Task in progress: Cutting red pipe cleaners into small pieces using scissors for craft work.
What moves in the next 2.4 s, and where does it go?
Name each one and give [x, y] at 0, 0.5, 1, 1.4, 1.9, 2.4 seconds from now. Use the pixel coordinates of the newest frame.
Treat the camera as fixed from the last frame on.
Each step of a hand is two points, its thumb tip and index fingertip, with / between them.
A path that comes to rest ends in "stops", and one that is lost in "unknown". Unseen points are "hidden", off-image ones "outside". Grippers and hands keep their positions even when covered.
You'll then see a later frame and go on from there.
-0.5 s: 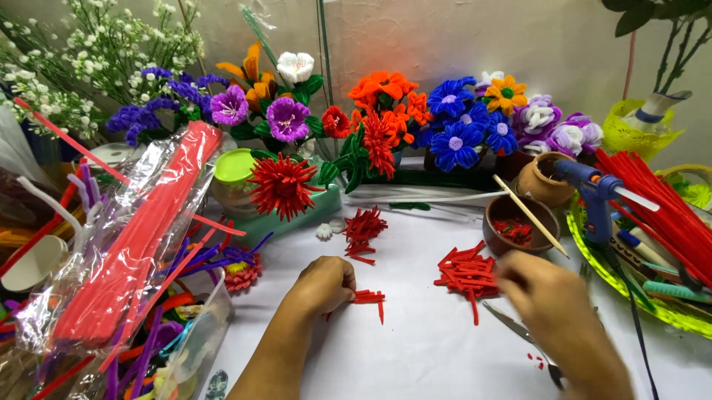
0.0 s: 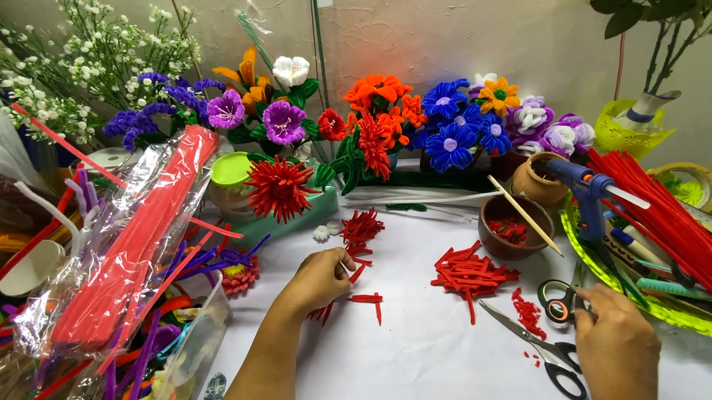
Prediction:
short red pipe cleaner piece: [356, 274] [360, 271] [360, 268] [380, 256] [357, 265] [352, 264]
left hand: [346, 286]/[353, 273] [350, 287]/[356, 266] [354, 282]/[356, 260] [371, 267]/[372, 268] [352, 266]/[356, 270] [346, 253]/[348, 255]
right hand: [577, 313]/[577, 296] [371, 283]/[363, 258] [372, 277]/[369, 265] [379, 257]/[379, 259] [402, 236]/[400, 236] [365, 299]/[363, 297]

